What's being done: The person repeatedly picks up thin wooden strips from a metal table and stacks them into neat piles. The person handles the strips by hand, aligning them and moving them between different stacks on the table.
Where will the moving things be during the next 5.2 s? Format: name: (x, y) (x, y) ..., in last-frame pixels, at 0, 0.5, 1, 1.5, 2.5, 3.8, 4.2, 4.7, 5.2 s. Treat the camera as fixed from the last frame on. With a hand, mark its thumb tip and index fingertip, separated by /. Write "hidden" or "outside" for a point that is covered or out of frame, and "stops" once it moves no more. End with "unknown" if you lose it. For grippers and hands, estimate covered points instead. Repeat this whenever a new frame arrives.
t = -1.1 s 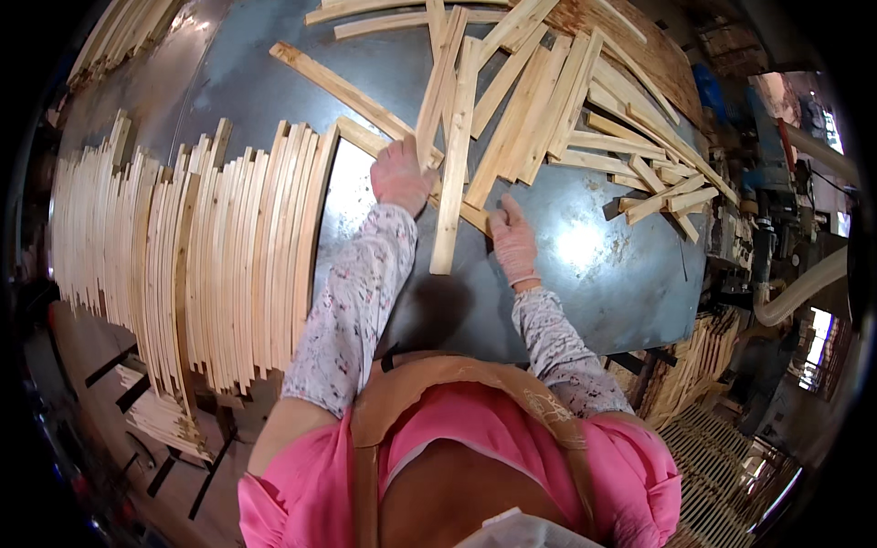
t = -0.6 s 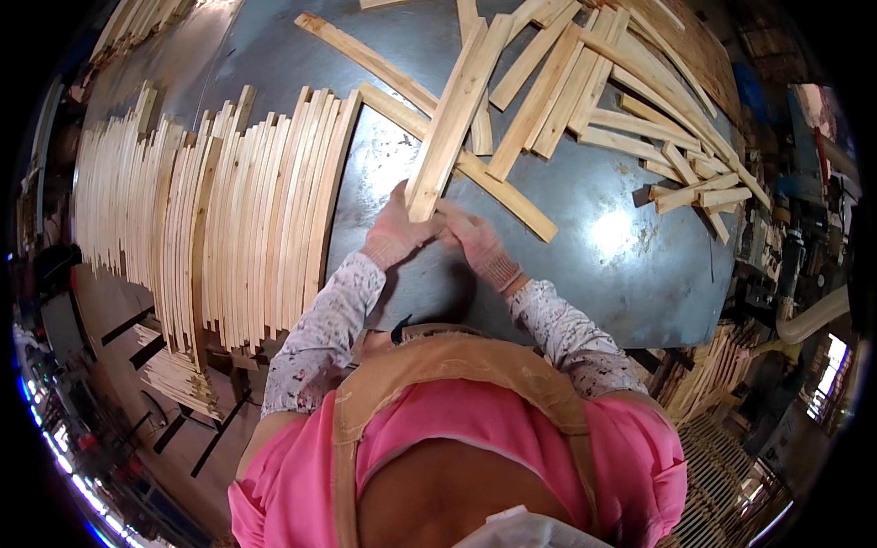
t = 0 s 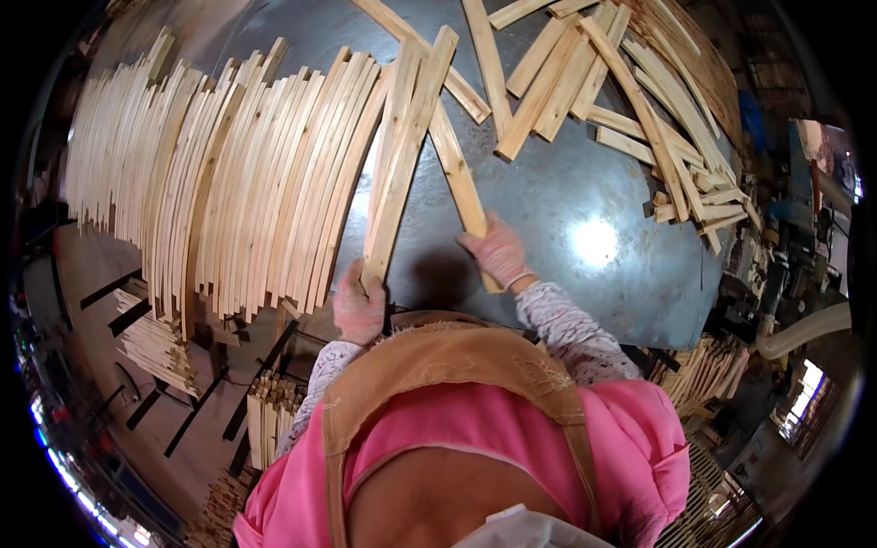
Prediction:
pair of pale wooden strips: (404, 153) (381, 150) (387, 153) (369, 168) (368, 182) stops
knotted wooden strip: (456, 171) (404, 174) (404, 174) (375, 177) (386, 183) stops
pale wooden strip: (422, 51) (422, 51) (412, 79) (390, 167) (402, 183) stops
pale wooden strip: (486, 62) (486, 62) (486, 62) (486, 62) (325, 156) hidden hidden hidden hidden
flat tan wooden strip: hidden hidden (414, 17) (414, 17) (414, 17) (522, 24) (514, 37) (504, 56) (504, 56)
pair of short wooden strips: (528, 8) (528, 8) (528, 8) (528, 8) (528, 8) (528, 8) outside outside outside
left hand: (374, 279)/(362, 261) (397, 281)/(350, 243) (383, 259)/(361, 221) (377, 269)/(355, 233) (291, 173)/(272, 156) (363, 275)/(345, 242) (366, 138)/(341, 103) outside outside
right hand: (463, 235)/(480, 215) (413, 168)/(420, 147) (444, 153)/(457, 132) (376, 274)/(383, 251) (435, 108)/(414, 76) (494, 21)/(504, 26) outside outside outside

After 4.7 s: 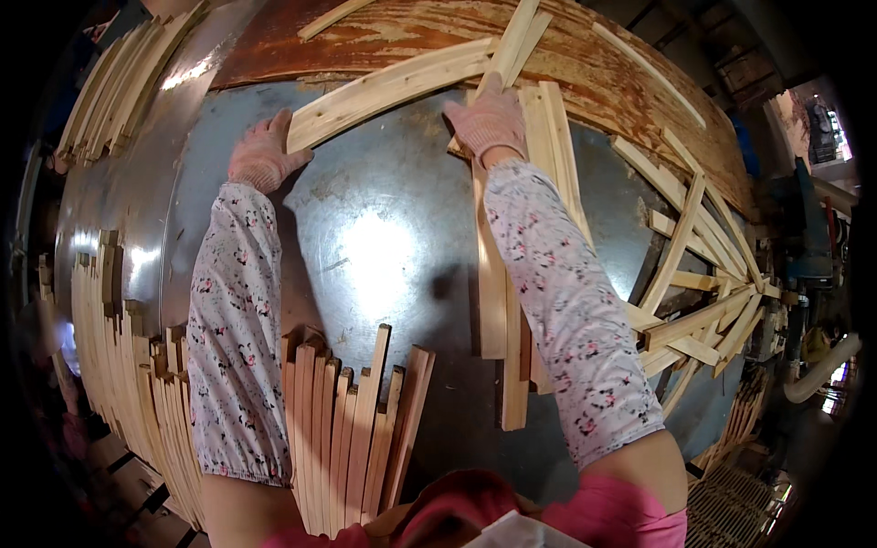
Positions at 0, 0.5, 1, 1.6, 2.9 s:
flat tan wooden strip: (491, 253) (491, 253) (491, 253) (458, 300) (426, 431)
pair of short wooden strips: (507, 58) (492, 82) (507, 175) (580, 273) (580, 273)
bunch of long wooden strips: (391, 89) (227, 227) outside outside outside
left hand: (305, 157)/(286, 117) (215, 223)/(265, 235) (271, 386)/(367, 355) (362, 540)/(414, 478) (321, 525)/(290, 505)
right hand: (464, 108)/(505, 80) (465, 187)/(497, 144) (556, 309)/(566, 268) (483, 420)/(503, 373) (386, 516)/(423, 474)

